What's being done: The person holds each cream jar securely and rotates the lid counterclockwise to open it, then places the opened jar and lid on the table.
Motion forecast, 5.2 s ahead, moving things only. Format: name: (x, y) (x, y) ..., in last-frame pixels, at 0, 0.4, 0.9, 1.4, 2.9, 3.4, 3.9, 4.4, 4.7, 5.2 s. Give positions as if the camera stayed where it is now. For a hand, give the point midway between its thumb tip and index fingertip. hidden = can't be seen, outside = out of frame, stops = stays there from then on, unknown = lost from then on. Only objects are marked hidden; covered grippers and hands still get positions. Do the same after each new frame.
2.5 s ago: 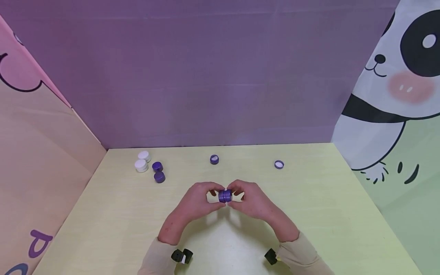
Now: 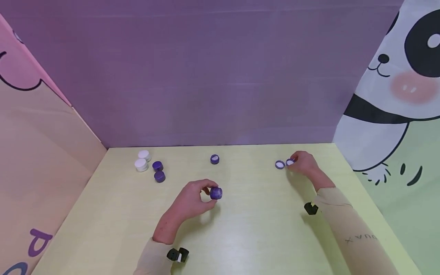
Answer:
purple cream jar: (216, 193) (212, 193) (213, 194) (213, 196) (209, 180) (207, 164) (205, 160) stops
left hand: (212, 194) (208, 194) (209, 193) (209, 196) (205, 179) (202, 164) (200, 159) stops
right hand: (282, 163) (282, 164) (281, 165) (281, 165) (252, 182) (246, 190) (237, 200) (233, 208) (230, 212) (228, 216)

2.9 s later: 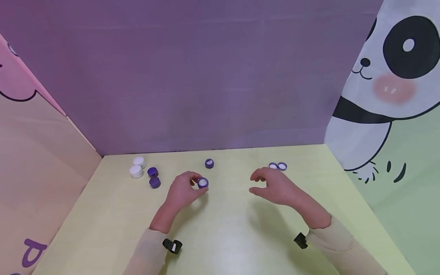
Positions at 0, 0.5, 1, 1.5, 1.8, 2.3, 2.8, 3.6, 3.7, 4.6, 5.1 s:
purple cream jar: (203, 183) (201, 167) stops
purple jar lid: (155, 181) (155, 181) (155, 181) (155, 181) (155, 181) (155, 181) (155, 181) (155, 181) (155, 181) (156, 180) (164, 179)
left hand: (200, 183) (197, 168) (195, 163) (196, 164) (196, 164) (196, 164) (183, 160) (151, 178) (150, 179) (153, 185) (161, 180)
right hand: (245, 184) (239, 192) (231, 202) (226, 210) (224, 215) (222, 218) (223, 218) (226, 215) (226, 213) (225, 199) (228, 197)

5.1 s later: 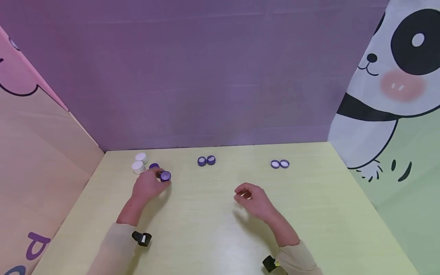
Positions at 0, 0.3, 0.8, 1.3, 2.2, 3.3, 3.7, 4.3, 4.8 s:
purple cream jar: (165, 179) (179, 181) (213, 186) (226, 189) (229, 190) (227, 193) stops
purple jar lid: (166, 176) (181, 178) (216, 184) (229, 186) (234, 189) (233, 193) stops
left hand: (163, 176) (178, 179) (211, 185) (224, 188) (226, 191) (225, 195) stops
right hand: (229, 194) (227, 192) (224, 185) (225, 188) (225, 188) (225, 188) (224, 192) (227, 187) (224, 194)

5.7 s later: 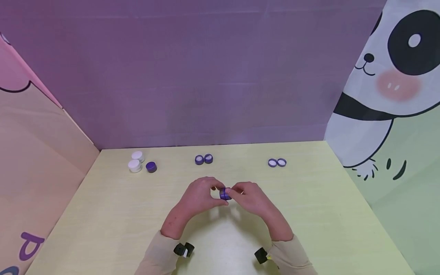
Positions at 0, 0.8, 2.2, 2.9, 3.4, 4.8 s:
purple jar lid: (228, 194) (229, 195) (238, 189) (262, 179) (278, 172) (283, 168)
right hand: (221, 191) (222, 189) (231, 189) (255, 178) (271, 172) (276, 170)

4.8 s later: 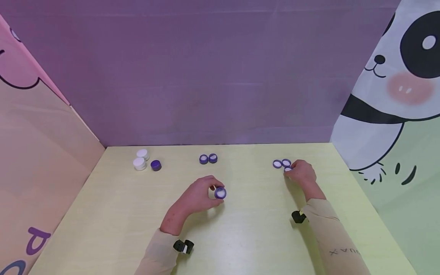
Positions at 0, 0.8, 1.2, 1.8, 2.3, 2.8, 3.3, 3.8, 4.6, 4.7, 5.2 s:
purple cream jar: (220, 193) (218, 191) (208, 179) (193, 162) (190, 159) (192, 158) (195, 158) stops
left hand: (217, 194) (215, 191) (205, 178) (190, 162) (187, 159) (190, 158) (192, 159) (192, 159) (164, 161) (160, 164) (155, 166)
right hand: (281, 171) (280, 168) (272, 166) (259, 168) (249, 174) (244, 178) (239, 182) (235, 185) (223, 190) (221, 192) (214, 196)

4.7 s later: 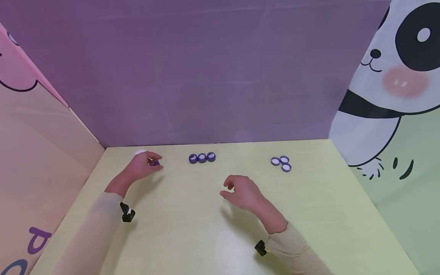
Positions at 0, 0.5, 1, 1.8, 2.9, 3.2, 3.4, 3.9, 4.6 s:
purple cream jar: (154, 166) (154, 166) (155, 166) (163, 169) (210, 185) (216, 186) (218, 188) (220, 192) (222, 192)
purple jar lid: (155, 163) (155, 163) (155, 163) (163, 166) (213, 183) (220, 185) (222, 186) (225, 190) (227, 190)
left hand: (158, 162) (153, 165) (152, 165) (161, 167) (208, 185) (214, 186) (215, 188) (218, 191) (219, 191)
right hand: (217, 189) (211, 193) (204, 199) (212, 196) (222, 182) (221, 185) (221, 187) stops

